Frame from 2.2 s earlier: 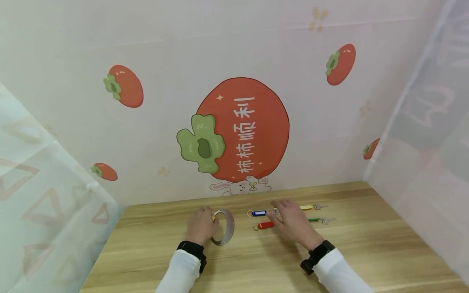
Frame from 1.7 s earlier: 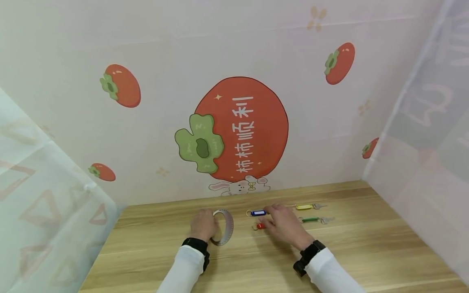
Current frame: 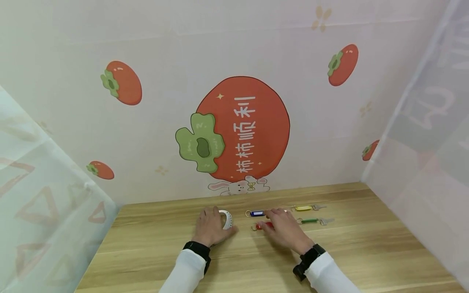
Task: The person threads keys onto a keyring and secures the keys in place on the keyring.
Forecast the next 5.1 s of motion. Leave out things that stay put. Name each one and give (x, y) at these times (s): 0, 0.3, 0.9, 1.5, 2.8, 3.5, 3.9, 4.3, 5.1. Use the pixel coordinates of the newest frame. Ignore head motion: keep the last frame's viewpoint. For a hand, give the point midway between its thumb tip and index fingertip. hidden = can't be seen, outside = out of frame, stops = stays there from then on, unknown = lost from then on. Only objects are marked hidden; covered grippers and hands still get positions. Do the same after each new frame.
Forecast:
perforated metal keyring plate with yellow handle: (222, 222) (226, 219) (231, 220) (234, 223) (235, 225) (236, 222) stops
key with blue tag: (262, 213) (262, 213) (262, 213) (252, 214) hidden (259, 212) (262, 208) stops
left hand: (222, 220) (224, 221) (228, 220) (232, 221) (233, 225) (234, 221) stops
right hand: (258, 219) (258, 220) (254, 218) (247, 212) (255, 208) (257, 203) (257, 198) stops

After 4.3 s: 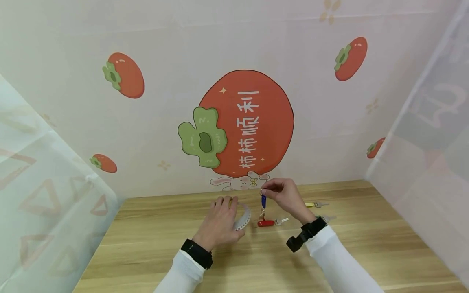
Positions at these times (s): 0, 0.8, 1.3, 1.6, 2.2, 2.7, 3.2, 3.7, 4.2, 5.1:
perforated metal keyring plate with yellow handle: (240, 215) (240, 214) (240, 213) (240, 212) (240, 211) (239, 211) (239, 210) (239, 207) stops
left hand: (237, 215) (238, 215) (238, 213) (237, 213) (238, 211) (235, 211) (234, 207) (234, 205) stops

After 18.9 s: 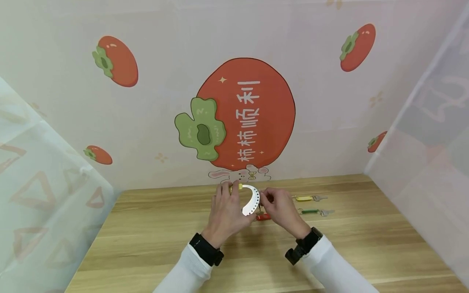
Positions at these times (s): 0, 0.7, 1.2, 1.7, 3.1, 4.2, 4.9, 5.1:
key with blue tag: (260, 207) (260, 206) (261, 206) (259, 208) (261, 207) (260, 209) (252, 209) (250, 210)

